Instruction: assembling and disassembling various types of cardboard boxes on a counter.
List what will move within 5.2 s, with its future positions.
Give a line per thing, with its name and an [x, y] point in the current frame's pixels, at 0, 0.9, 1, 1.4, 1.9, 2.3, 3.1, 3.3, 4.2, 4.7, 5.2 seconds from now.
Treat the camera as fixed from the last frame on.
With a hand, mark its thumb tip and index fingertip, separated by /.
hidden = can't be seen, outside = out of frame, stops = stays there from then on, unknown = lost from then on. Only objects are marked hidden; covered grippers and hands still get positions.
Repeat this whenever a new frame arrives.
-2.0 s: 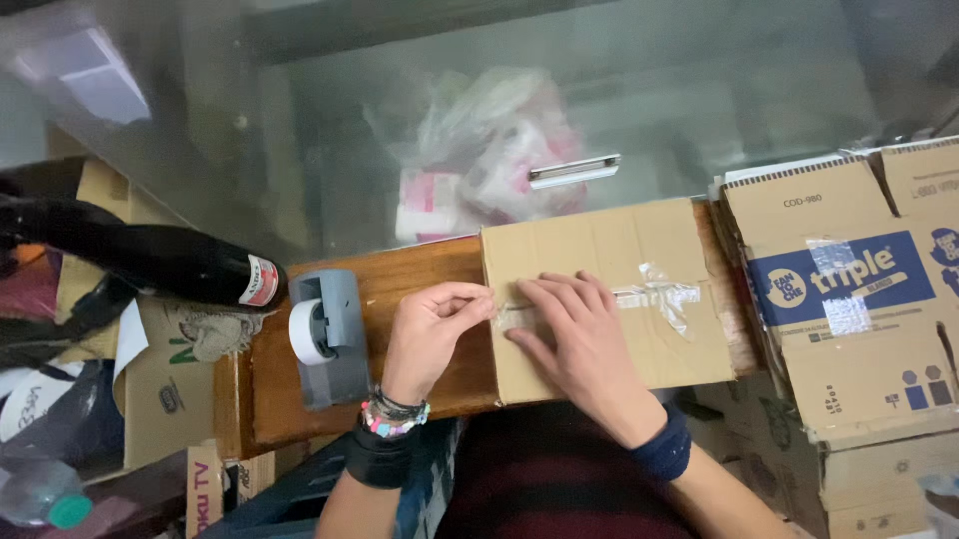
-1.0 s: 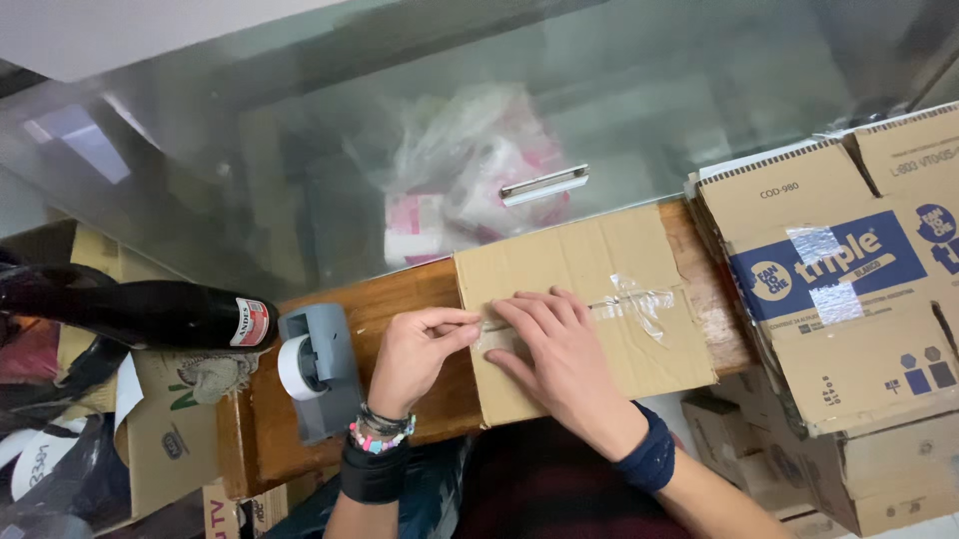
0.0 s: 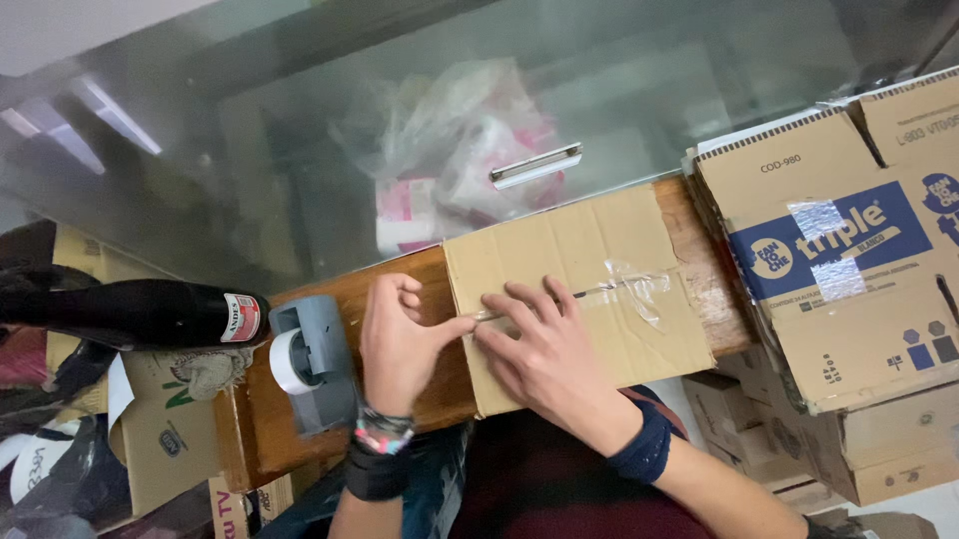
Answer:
plain brown cardboard box: [577, 301] [574, 299] [568, 303] [569, 305] [565, 297] [568, 331] [569, 377] [583, 383] outside outside [817, 504]
left hand: [461, 321]/[428, 311] [473, 297]/[445, 299] [477, 295]/[442, 289] [468, 301]/[432, 288] [460, 303]/[422, 288] [461, 330]/[472, 322] [453, 379]/[465, 349] [458, 381]/[474, 346] outside outside [770, 500]/[761, 488]
right hand: [490, 343]/[476, 332] [492, 346]/[489, 340] [557, 334]/[554, 313] [638, 276]/[684, 207] [624, 294]/[654, 205] [673, 304]/[656, 271] [715, 392]/[687, 349] [729, 401]/[693, 348] outside outside [862, 473]/[845, 457]

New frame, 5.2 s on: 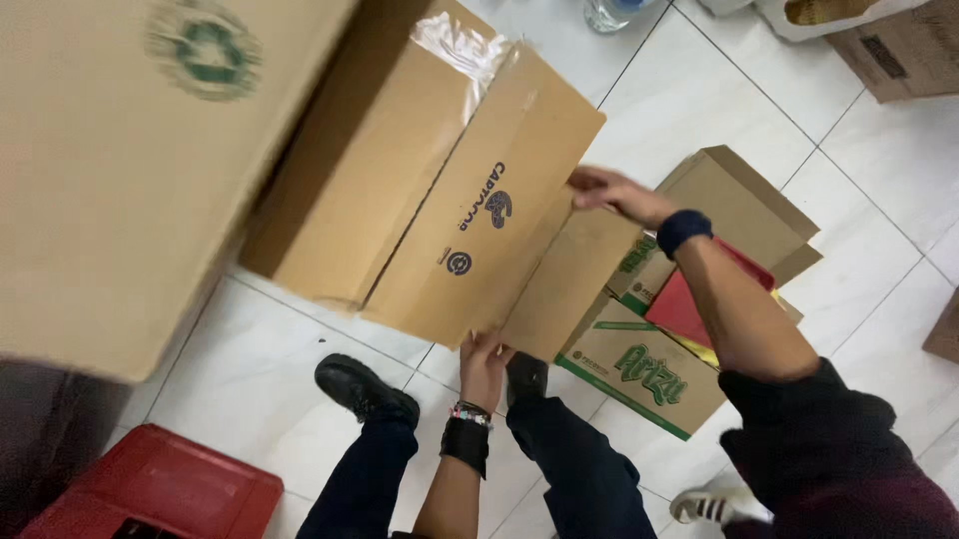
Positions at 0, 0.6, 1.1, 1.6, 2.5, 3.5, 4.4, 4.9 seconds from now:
plain brown cardboard box: [562, 277] [572, 271] [647, 241] [647, 241] hidden hidden hidden hidden
left hand: [498, 328]/[487, 313] [498, 316]/[488, 306] outside unknown
right hand: [566, 204]/[556, 176] [591, 174]/[604, 159] [668, 478]/[652, 400] unknown

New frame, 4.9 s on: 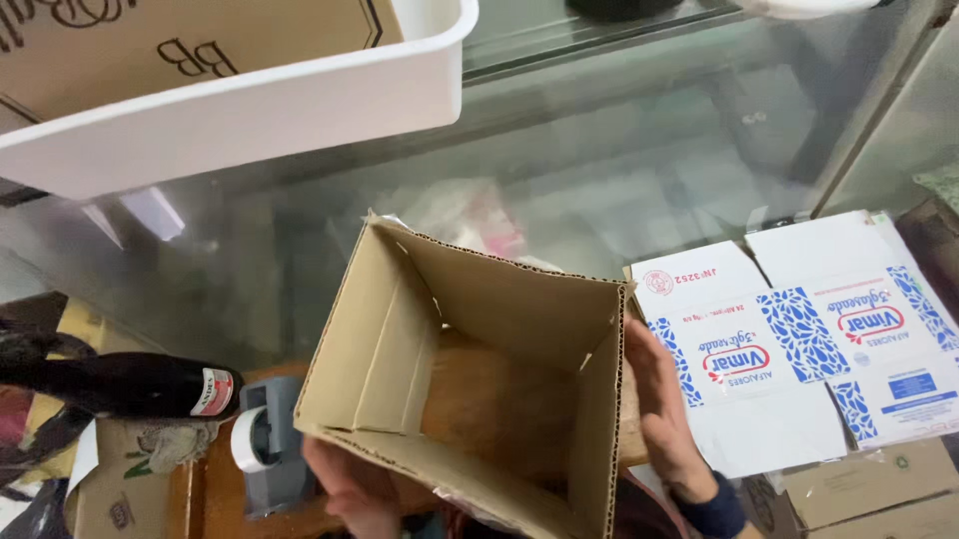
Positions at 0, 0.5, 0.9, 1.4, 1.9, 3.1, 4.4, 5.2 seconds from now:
brown cardboard box with blue Triple logo: [472, 382] [468, 400] [490, 416] [506, 415] [519, 416] [511, 419] [495, 426] [518, 412]
left hand: [356, 418]/[319, 358] [373, 463]/[328, 359] [374, 469]/[343, 431] outside/[453, 493] outside/[463, 491] [416, 404]/[422, 353] [447, 424]/[476, 406] [526, 406]/[535, 407]
right hand: [643, 420]/[631, 326] [624, 473]/[611, 344] [625, 394]/[620, 297] [612, 465]/[595, 412] [713, 509]/[617, 459] [585, 405]/[623, 336] [559, 417]/[536, 410] [570, 411]/[553, 407]

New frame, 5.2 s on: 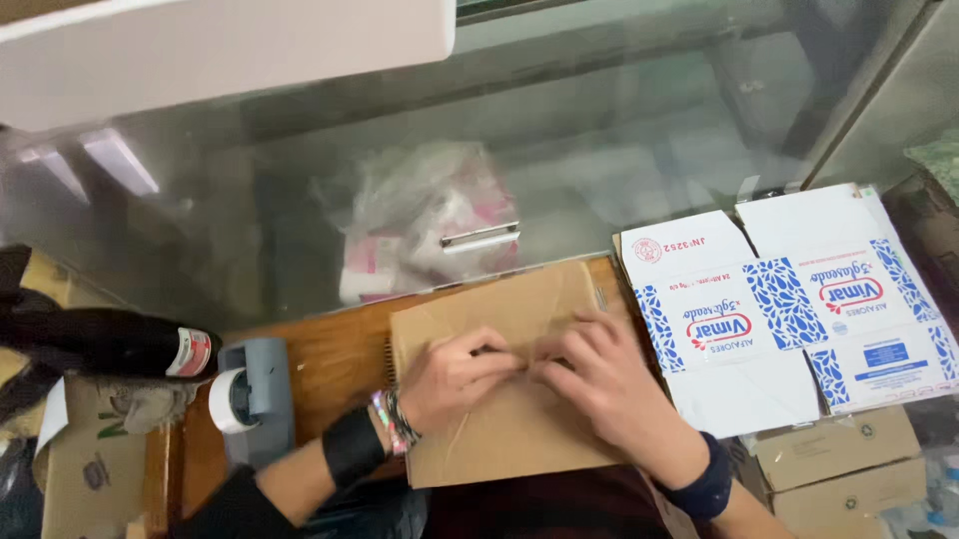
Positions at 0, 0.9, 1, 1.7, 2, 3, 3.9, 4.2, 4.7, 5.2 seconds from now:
brown cardboard box with blue Triple logo: [506, 371] [517, 368] [518, 368] [518, 369] [520, 372] [521, 373] [525, 375] [528, 377] [529, 351] [476, 376]
left hand: [514, 367]/[523, 369] [548, 357]/[553, 359] [549, 360]/[552, 362] [559, 374]/[561, 378] [558, 390]/[561, 392] [422, 361]/[427, 354] [420, 427]/[431, 397] [396, 414]/[406, 361] [391, 383]/[402, 296] [360, 373]/[343, 331]
right hand: [559, 371]/[541, 368] [565, 364]/[565, 358] [563, 364]/[563, 360] [571, 379]/[574, 381] [584, 387]/[575, 388] [564, 419]/[554, 377] [608, 424]/[586, 354] [656, 387]/[625, 337] [639, 362]/[612, 259] [578, 325]/[582, 308]

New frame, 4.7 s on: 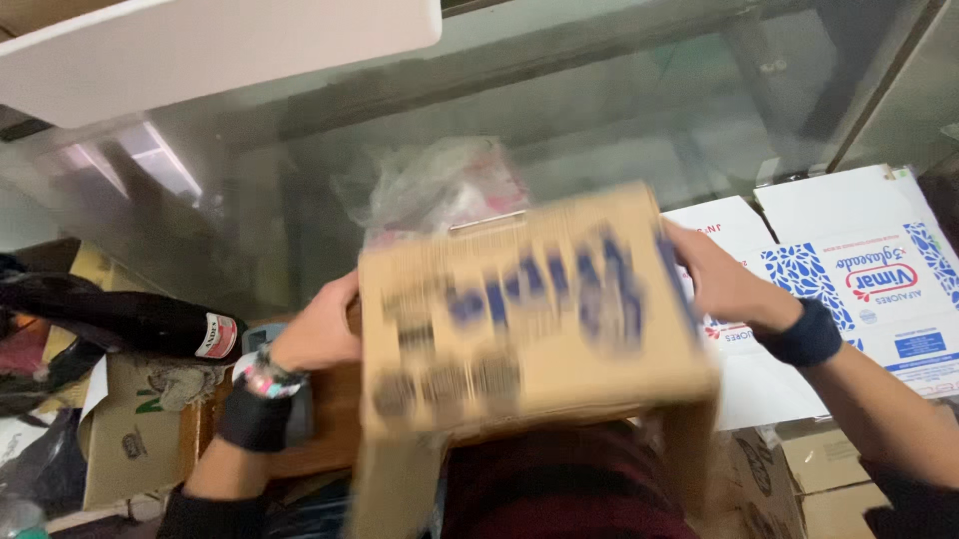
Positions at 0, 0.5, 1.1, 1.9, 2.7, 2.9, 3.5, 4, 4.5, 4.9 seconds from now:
brown cardboard box with blue Triple logo: [532, 329] [484, 357] [475, 359] [485, 351] [475, 377] [476, 367] [469, 343] [490, 348] [497, 349] [497, 352]
left hand: [398, 359]/[409, 275] [373, 351]/[357, 312] [436, 402]/[426, 367] [360, 373]/[356, 348] [455, 378]/[408, 295] [460, 357]/[394, 280] [373, 392]/[318, 350] [438, 417]/[433, 354] [349, 375]/[390, 345] [357, 367]/[381, 340]
right hand: [643, 341]/[616, 238] [585, 306]/[592, 292] [539, 397]/[552, 353] [601, 347]/[592, 340] [617, 488]/[555, 428] [609, 472]/[537, 455] [552, 396]/[516, 277] [565, 428]/[542, 263] [613, 352]/[586, 252] [613, 385]/[570, 305]

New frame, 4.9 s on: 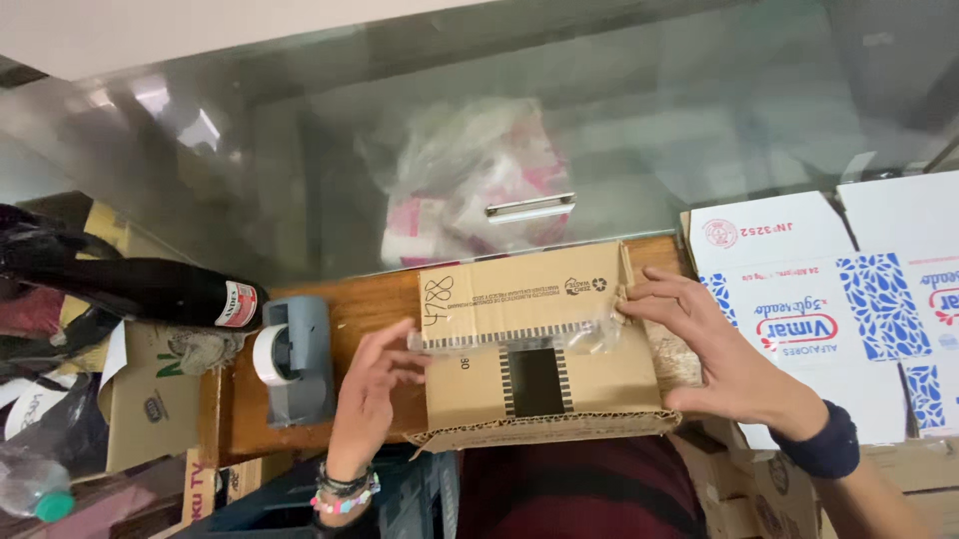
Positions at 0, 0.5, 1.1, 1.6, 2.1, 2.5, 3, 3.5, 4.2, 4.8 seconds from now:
left hand: [385, 356]/[409, 326] [428, 404]/[435, 335] [451, 418]/[434, 333] [453, 385]/[433, 339] [455, 369]/[433, 340] [457, 363]/[474, 342] [454, 345]/[464, 341] [451, 348]/[453, 337] [278, 396]/[275, 391] [294, 400]/[272, 404]
right hand: [670, 408]/[622, 308] [647, 353]/[611, 309] [603, 339]/[585, 318] [600, 321]/[599, 314] [618, 338]/[608, 332] [616, 388]/[625, 359] [602, 328]/[619, 340] [575, 400]/[560, 302] [573, 406]/[559, 306] [566, 409]/[553, 308]

